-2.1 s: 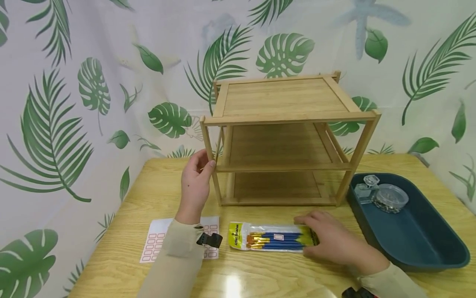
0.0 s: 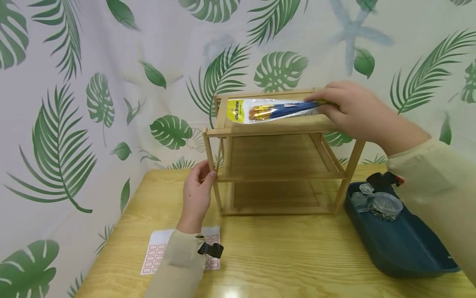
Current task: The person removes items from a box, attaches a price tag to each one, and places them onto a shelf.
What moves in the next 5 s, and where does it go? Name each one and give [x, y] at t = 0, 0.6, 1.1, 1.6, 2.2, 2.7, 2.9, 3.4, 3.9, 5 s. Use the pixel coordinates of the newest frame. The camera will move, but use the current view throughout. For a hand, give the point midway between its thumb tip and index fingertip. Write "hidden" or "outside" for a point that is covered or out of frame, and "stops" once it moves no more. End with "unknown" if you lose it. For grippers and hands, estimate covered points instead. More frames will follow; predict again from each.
left hand: [223, 164] [223, 164] [223, 164] [223, 164] [223, 164] [223, 164] [223, 164] [220, 166] [240, 174] [313, 201]
right hand: [312, 110] [299, 107] [297, 110] [299, 107] [307, 108] [329, 110] [340, 113] [371, 135] [393, 159] [420, 204]

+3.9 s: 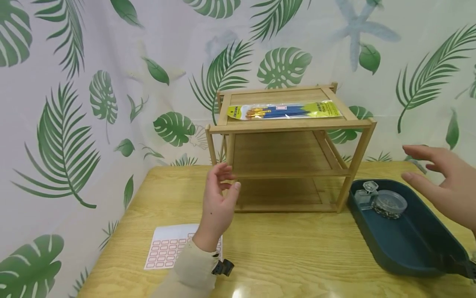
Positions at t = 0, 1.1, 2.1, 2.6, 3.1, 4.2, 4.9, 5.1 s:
clear glass perfume bottle: [365, 196] [365, 196] [365, 196] [365, 196] [370, 193] [386, 228] [391, 231] [392, 232]
left hand: [243, 171] [316, 199] [366, 197] [373, 188] [377, 183] [387, 216] [389, 222] [391, 221]
right hand: [398, 157] [425, 203] [426, 209] stops

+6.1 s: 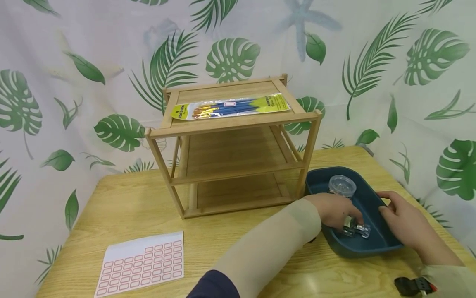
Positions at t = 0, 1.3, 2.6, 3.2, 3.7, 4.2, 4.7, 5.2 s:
clear glass perfume bottle: [352, 226] [320, 209] [249, 222] stops
left hand: [351, 221] [322, 200] [258, 213] [257, 212] [256, 210] [249, 206] [234, 206] [216, 211]
right hand: [372, 194] [371, 193] [372, 192] [372, 192] [371, 192] [360, 187] [301, 192] [255, 205]

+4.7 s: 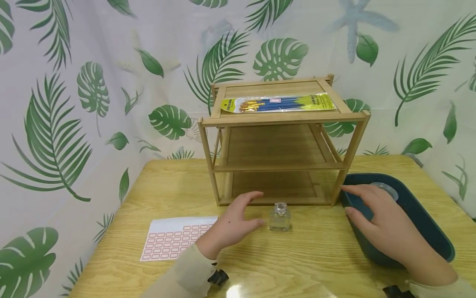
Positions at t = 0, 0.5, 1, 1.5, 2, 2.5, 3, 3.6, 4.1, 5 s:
sheet of red-bordered price labels: [181, 238] [181, 238] [181, 238] [181, 238] [181, 238] [181, 238] [182, 238] [184, 240] [189, 241] [203, 231]
left hand: [270, 200] [252, 203] [222, 203] [197, 207] [181, 212] [177, 222] [179, 224] [180, 226] [186, 224] [198, 217]
right hand: [341, 194] [293, 200] [257, 207] [235, 208] [225, 210] [220, 216] [220, 219] [223, 221] [226, 218] [240, 209]

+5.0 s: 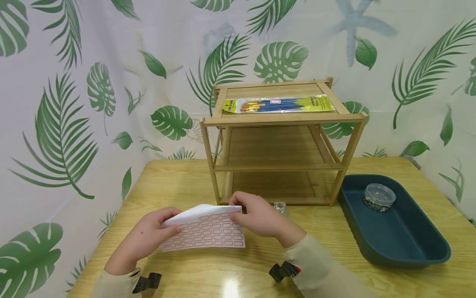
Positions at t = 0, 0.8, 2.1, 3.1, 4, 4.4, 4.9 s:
sheet of red-bordered price labels: [204, 228] [235, 215] [254, 218] [253, 224] [251, 233] [252, 232] [256, 234]
small red-bordered price label: hidden hidden [264, 203] [265, 205] [264, 213] stops
left hand: [199, 215] [226, 199] [260, 194] [260, 194] [260, 207] [257, 202] [257, 201]
right hand: [240, 209] [269, 200] [273, 201] [268, 204] [267, 212] stops

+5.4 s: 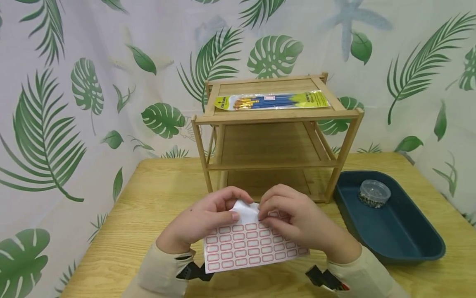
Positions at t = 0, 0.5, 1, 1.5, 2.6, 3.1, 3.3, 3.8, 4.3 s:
sheet of red-bordered price labels: [252, 236] [254, 233] [253, 232] [253, 233] [226, 241] [206, 235] [200, 237] [187, 240] [186, 240]
small red-bordered price label: [262, 218] [264, 214] [267, 212] [268, 211] [273, 203] [273, 200] [275, 198] stops
left hand: [253, 203] [253, 199] [253, 199] [254, 201] [228, 213] [208, 214] [204, 213] [195, 216] [193, 217]
right hand: [267, 214] [269, 210] [272, 206] [273, 203] [277, 196] [278, 194] [280, 192] stops

